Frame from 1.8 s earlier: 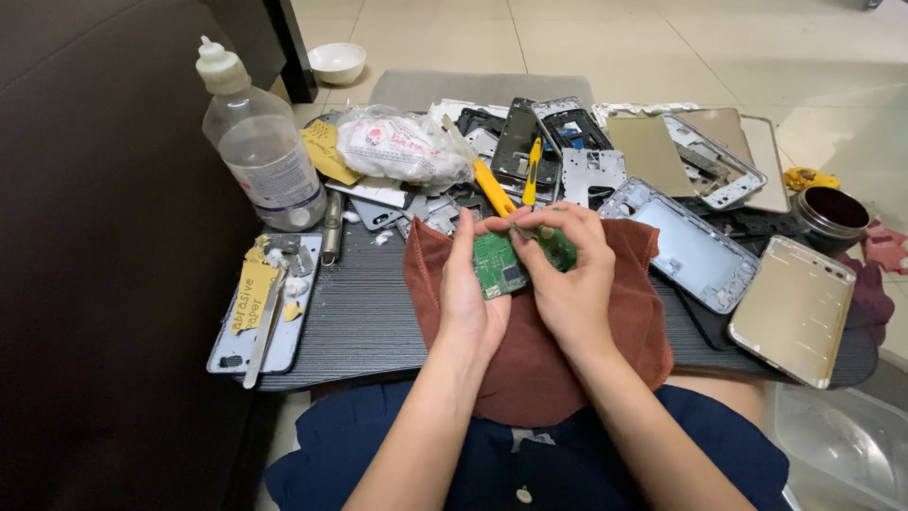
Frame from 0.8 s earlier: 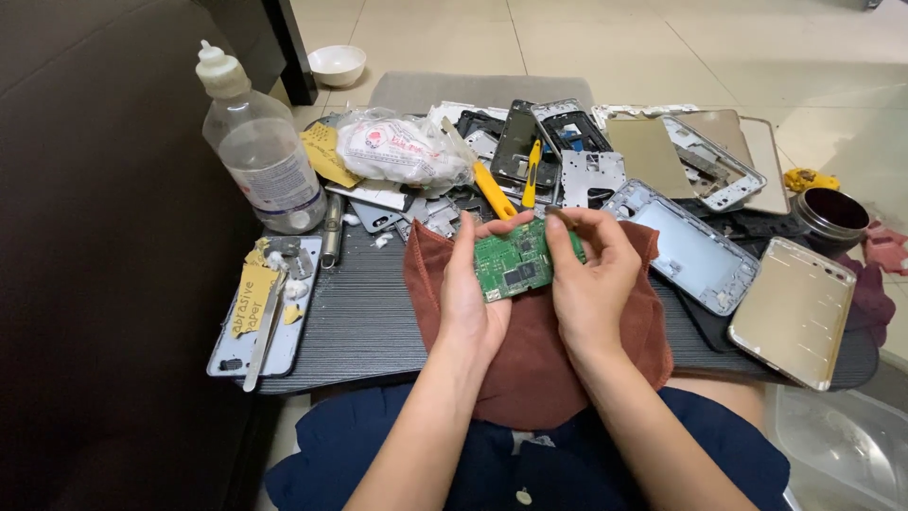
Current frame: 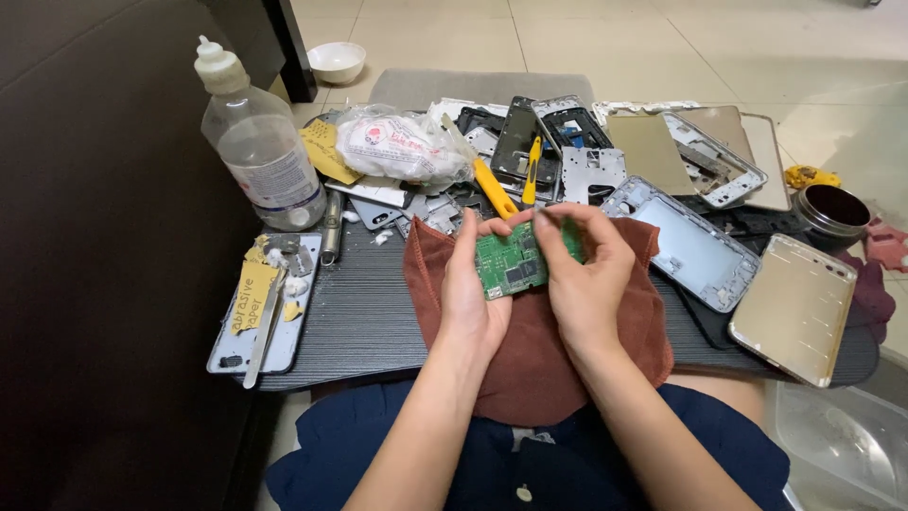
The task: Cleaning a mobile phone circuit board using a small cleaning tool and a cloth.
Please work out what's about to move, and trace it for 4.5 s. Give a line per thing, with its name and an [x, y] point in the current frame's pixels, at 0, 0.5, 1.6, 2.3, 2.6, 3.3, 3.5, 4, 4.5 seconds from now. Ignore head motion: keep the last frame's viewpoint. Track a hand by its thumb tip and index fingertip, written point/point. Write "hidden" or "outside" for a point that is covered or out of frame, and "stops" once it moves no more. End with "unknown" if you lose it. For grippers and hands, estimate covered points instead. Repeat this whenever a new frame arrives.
small piece of brown abrasive paper: [543, 212] [547, 212] [517, 229] [529, 225] [532, 224] [550, 218] [539, 220] [539, 220] [561, 212]
left hand: [460, 211]/[501, 232] [463, 212]/[501, 237] [456, 210]/[496, 242] [453, 214]/[495, 246] [450, 213]/[494, 245] stops
right hand: [533, 219]/[545, 212] [532, 219]/[541, 218] [524, 220]/[522, 220] [521, 233]/[531, 225] [524, 229]/[537, 225] [536, 228]/[543, 221] [531, 229]/[538, 220] [531, 227]/[536, 218] [561, 217]/[564, 214]

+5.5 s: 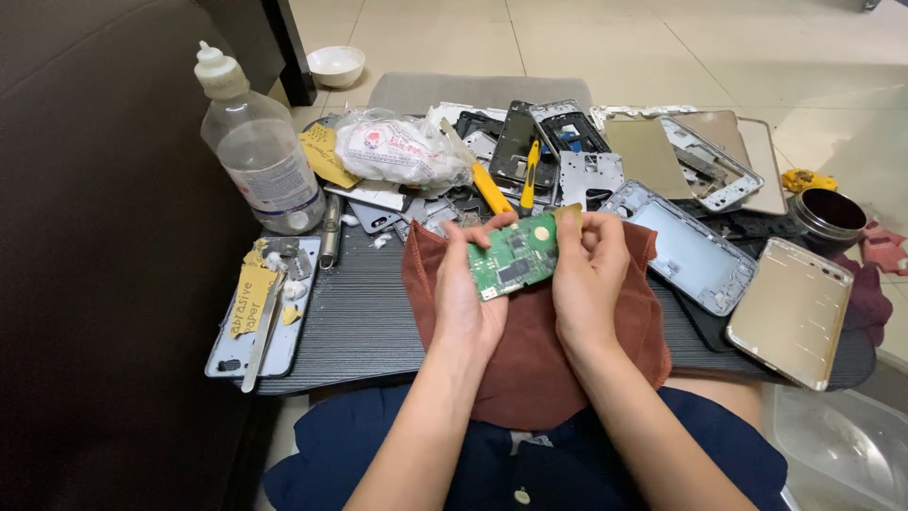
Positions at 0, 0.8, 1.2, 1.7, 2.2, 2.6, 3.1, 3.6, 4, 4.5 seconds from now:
green phone circuit board: [518, 254] [476, 237] [483, 241] stops
small piece of brown abrasive paper: [567, 214] [535, 221] [538, 223] [536, 227] [516, 240] [521, 238] [521, 236] [521, 235] [504, 243] [510, 238]
left hand: [435, 222]/[480, 249] [387, 208]/[438, 234] [392, 208]/[443, 237] stops
right hand: [569, 211]/[565, 217] [533, 218]/[540, 216] [541, 223]/[544, 215] [541, 231]/[538, 226] [510, 242]/[513, 240] [518, 238]/[520, 236] [519, 233]/[523, 234] [518, 234]/[522, 235] [504, 248]/[515, 245] [509, 239]/[518, 241]

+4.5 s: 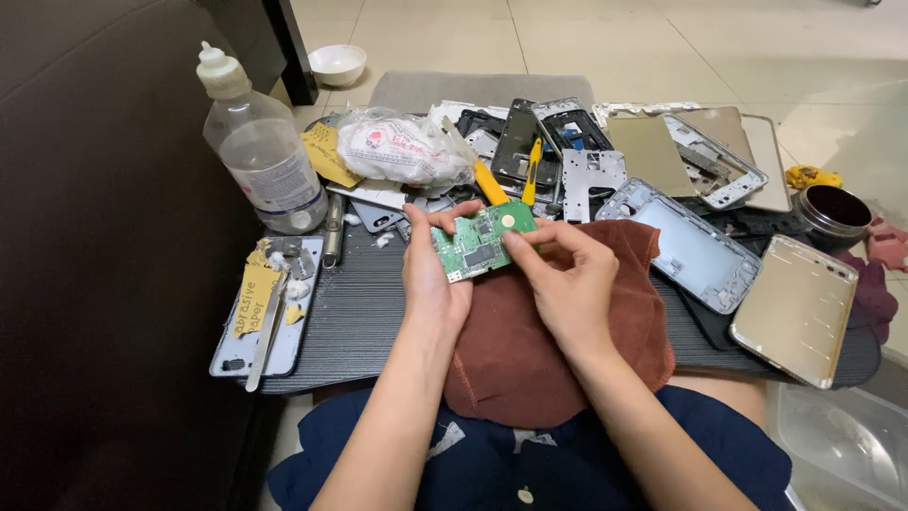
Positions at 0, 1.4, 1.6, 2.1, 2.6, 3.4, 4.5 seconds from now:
small piece of brown abrasive paper: [511, 236] [523, 232] [526, 231] [525, 231] [536, 228] [537, 230] [524, 239]
right hand: [511, 237]/[519, 238] [520, 233]/[526, 239] [520, 232]/[527, 241] [518, 230]/[525, 238] [527, 226]/[532, 236] [529, 229]/[531, 239] [511, 240]/[521, 241]

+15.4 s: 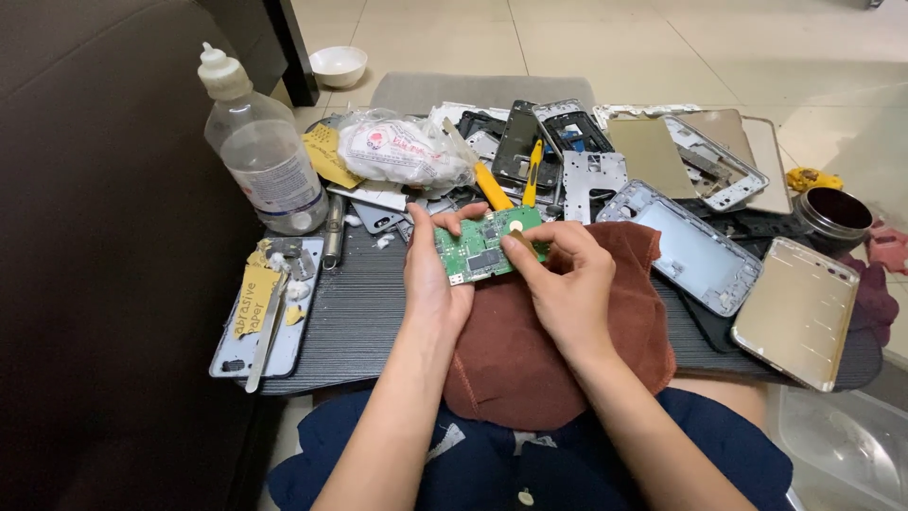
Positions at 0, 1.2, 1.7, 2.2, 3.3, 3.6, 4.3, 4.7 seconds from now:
green phone circuit board: [491, 244] [491, 245] [492, 245] [492, 248] [491, 248] [499, 244] [516, 266] [491, 254]
small piece of brown abrasive paper: [519, 238] [522, 235] [527, 233] [533, 233] [517, 238] [538, 235] [534, 227] [515, 212]
left hand: [400, 203]/[451, 234] [400, 203]/[453, 234] [401, 204]/[453, 234] [403, 205]/[454, 239] [406, 204]/[453, 238] [394, 197]/[473, 212] [456, 198]/[564, 228] [440, 197]/[527, 226]
right hand: [510, 239]/[519, 240] [509, 240]/[519, 239] [513, 237]/[522, 239] [519, 233]/[526, 235] [506, 243]/[517, 238] [518, 230]/[533, 221] [524, 245]/[524, 233] [509, 200]/[515, 202]

